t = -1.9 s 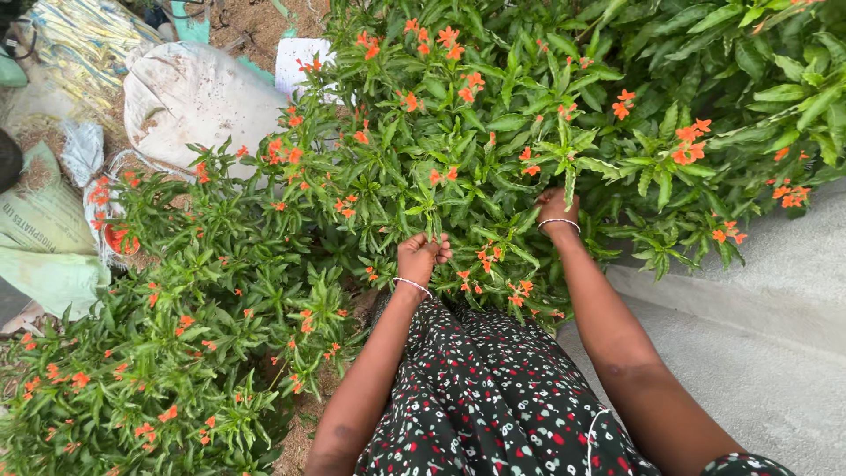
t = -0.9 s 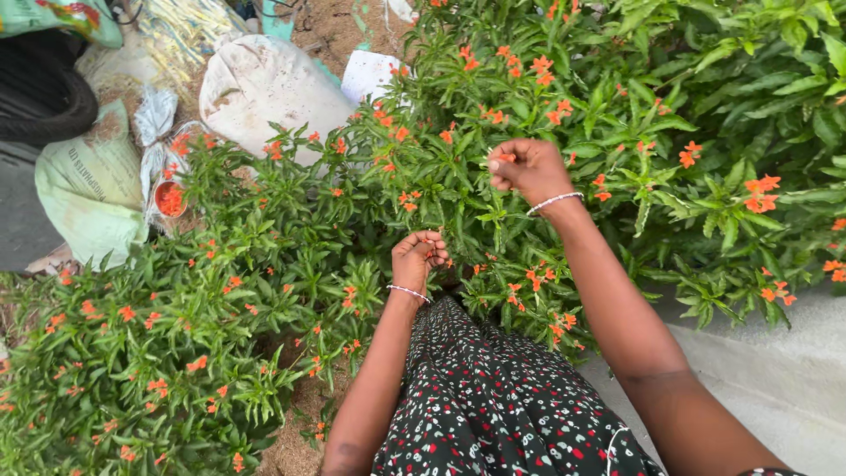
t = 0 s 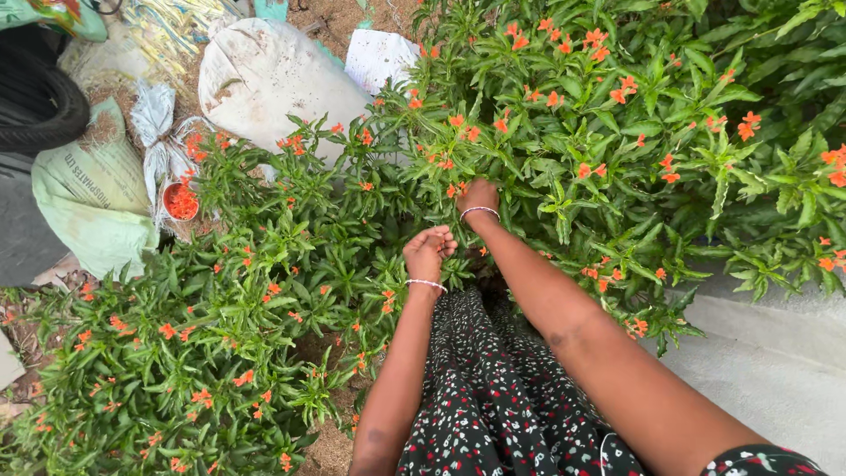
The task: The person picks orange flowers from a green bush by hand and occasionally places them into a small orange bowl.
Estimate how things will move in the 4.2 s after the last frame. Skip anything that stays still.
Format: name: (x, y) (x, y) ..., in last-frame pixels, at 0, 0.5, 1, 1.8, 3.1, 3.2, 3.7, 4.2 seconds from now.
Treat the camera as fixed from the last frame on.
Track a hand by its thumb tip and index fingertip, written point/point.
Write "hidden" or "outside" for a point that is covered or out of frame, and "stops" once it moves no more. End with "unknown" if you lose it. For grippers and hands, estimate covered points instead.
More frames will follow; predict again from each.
bunch of orange flowers with pale stems: (479, 190) (488, 203) (668, 256) (694, 191) hidden hidden (671, 282) (749, 214)
small bunch of orange flowers: hidden hidden hidden hidden hidden hidden (715, 172) (659, 210)
left hand: (438, 235)/(445, 229) (436, 235)/(445, 229) (531, 235)/(541, 231) (628, 251)/(644, 248) (776, 169)/(746, 148) (774, 173)/(744, 152) (719, 176)/(727, 174) (667, 215)/(677, 212)
right hand: (460, 198)/(469, 196) (488, 206)/(489, 205) (660, 259)/(671, 253) (699, 197)/(695, 185) (617, 233)/(620, 224) (602, 248)/(608, 236) (668, 287)/(660, 280) (735, 207)/(733, 200)

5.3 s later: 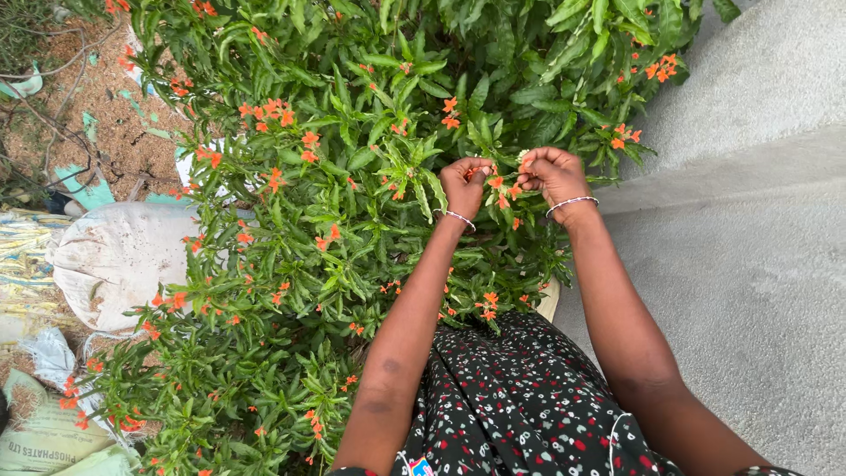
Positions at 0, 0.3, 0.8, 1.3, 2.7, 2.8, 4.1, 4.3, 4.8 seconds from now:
bunch of orange flowers with pale stems: (525, 161) (559, 161) (481, 60) hidden (500, 205) (509, 252) (539, 256) (532, 258) (475, 245)
small bunch of orange flowers: (475, 172) (469, 167) (469, 200) hidden hidden hidden (433, 250) (419, 266) (417, 270)
left hand: (486, 168)/(490, 163) (484, 165)/(488, 159) (480, 198)/(486, 194) (480, 190)/(481, 188) (481, 189)/(480, 185) (486, 197)/(488, 196) (431, 250)/(436, 246) (419, 267)/(423, 263) (426, 270)/(433, 267)
right hand: (529, 164)/(525, 162) (559, 160)/(559, 156) (477, 77)/(468, 75) (485, 125)/(493, 125) (506, 212)/(499, 211) (514, 253)/(508, 255) (539, 244)/(535, 248) (534, 249)/(532, 251) (478, 253)/(477, 253)

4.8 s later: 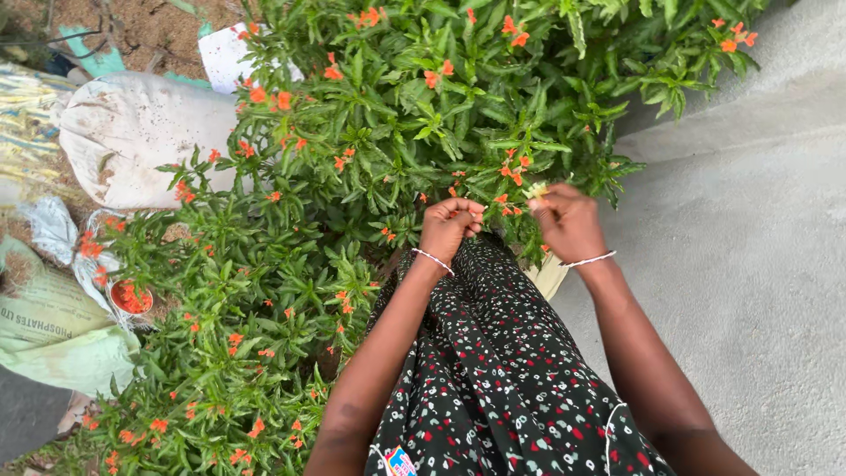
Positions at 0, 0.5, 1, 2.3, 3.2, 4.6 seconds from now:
bunch of orange flowers with pale stems: (537, 193) (462, 189) (465, 151) (262, 228) (266, 261) hidden
small bunch of orange flowers: (463, 212) (443, 206) (439, 183) (274, 264) hidden hidden
left hand: (473, 213)/(480, 210) (463, 196)/(464, 199) (452, 168)/(455, 167) (276, 247)/(276, 242) (215, 379)/(213, 373) (181, 316)/(186, 312)
right hand: (540, 203)/(536, 201) (468, 208)/(465, 204) (465, 170)/(457, 164) (270, 245)/(266, 244) (268, 279)/(265, 275) (221, 254)/(207, 240)

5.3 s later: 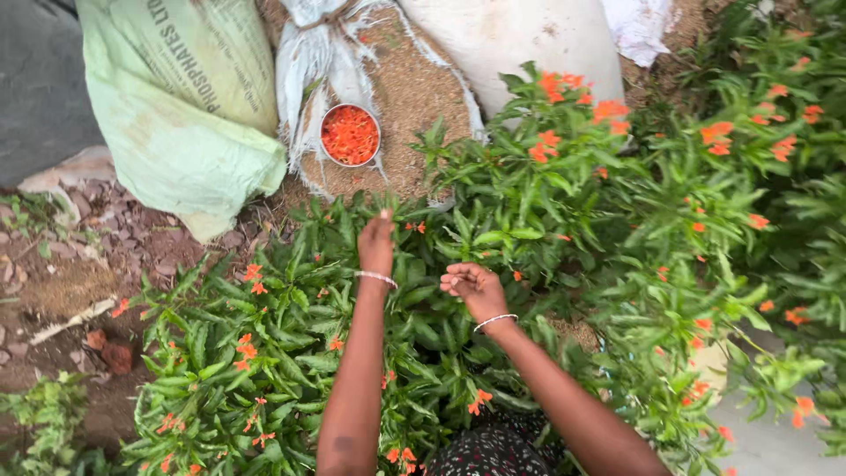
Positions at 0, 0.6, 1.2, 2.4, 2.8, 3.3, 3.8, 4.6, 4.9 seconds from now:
handful of orange flowers: hidden hidden hidden (545, 252) (550, 256) (529, 271) (527, 279) (472, 256) (457, 250)
left hand: (384, 213)/(389, 210) (490, 257)/(487, 251) (460, 240)/(460, 237) (495, 260)/(509, 245) (497, 266)/(511, 251) (501, 267)/(513, 250) (501, 282)/(508, 265) (478, 333)/(498, 317) (455, 246)/(473, 238)
right hand: (454, 276)/(449, 267) (522, 253)/(520, 244) (537, 193)/(539, 184) (542, 257)/(553, 243) (544, 258)/(545, 257) (524, 277)/(531, 266) (527, 283)/(530, 280) (458, 204)/(448, 189) (457, 261)/(446, 242)

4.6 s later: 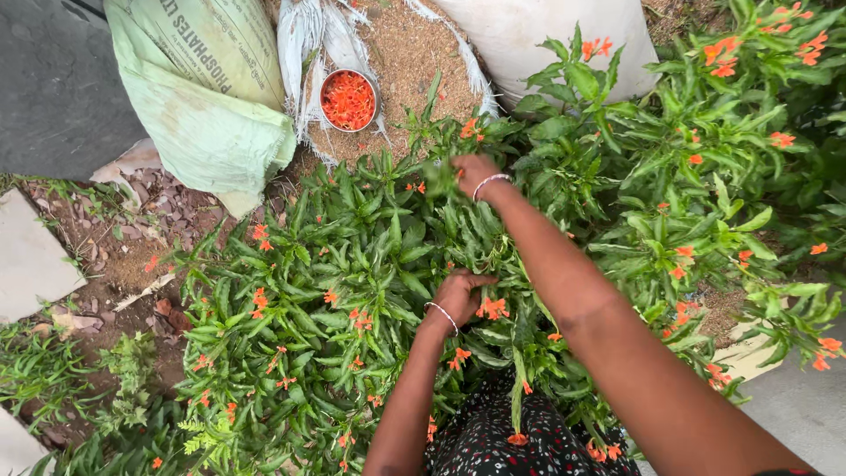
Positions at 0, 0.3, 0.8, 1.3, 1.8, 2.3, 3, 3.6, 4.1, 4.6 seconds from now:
handful of orange flowers: (474, 224) (464, 220) (453, 228) (452, 228) (453, 224) (492, 199) (558, 157) (555, 167) (543, 128) hidden
left hand: (478, 297)/(496, 280) (449, 213)/(464, 204) (463, 137)/(471, 117) (459, 152)/(466, 145) (478, 146)/(483, 140) (545, 132)/(550, 128) (543, 151)/(547, 150) (538, 154)/(542, 152) (542, 175)/(547, 171) (547, 190)/(556, 187)
right hand: (460, 174)/(450, 161) (463, 230)/(453, 212) (459, 232)/(442, 219) (459, 235)/(441, 220) (459, 229)/(442, 212) (441, 236)/(436, 206) (562, 157)/(559, 148) (547, 169)/(549, 166) (558, 122)/(551, 125) (591, 27)/(599, 30)

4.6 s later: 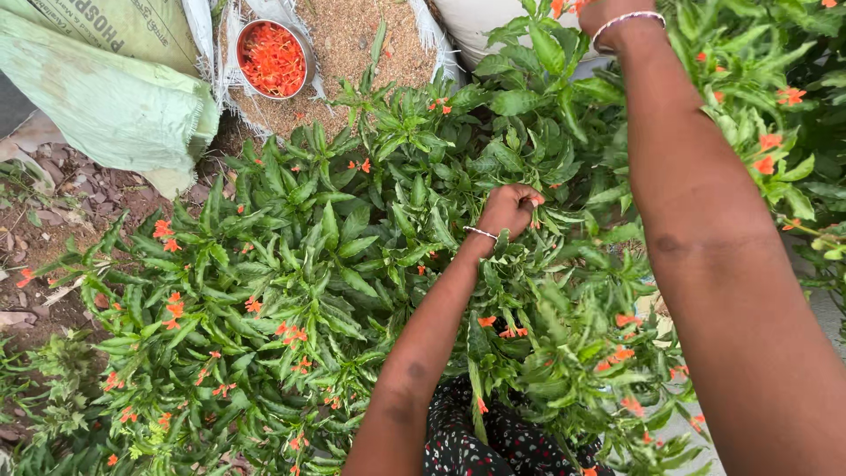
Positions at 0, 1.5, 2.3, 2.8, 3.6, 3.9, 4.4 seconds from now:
handful of orange flowers: hidden (321, 185) (291, 75) hidden hidden hidden hidden
left hand: (528, 202)/(539, 199) (335, 186)/(318, 172) (296, 79)/(293, 68) (334, 143)/(333, 127) (330, 135)/(333, 125) (337, 132)/(331, 116) (309, 111)/(309, 93)
right hand: (588, 3)/(597, 5) (357, 201)/(313, 172) (452, 269)/(437, 257) (461, 284)/(459, 276) (460, 290)/(460, 284) (464, 291)/(467, 286) (455, 292)/(455, 285)

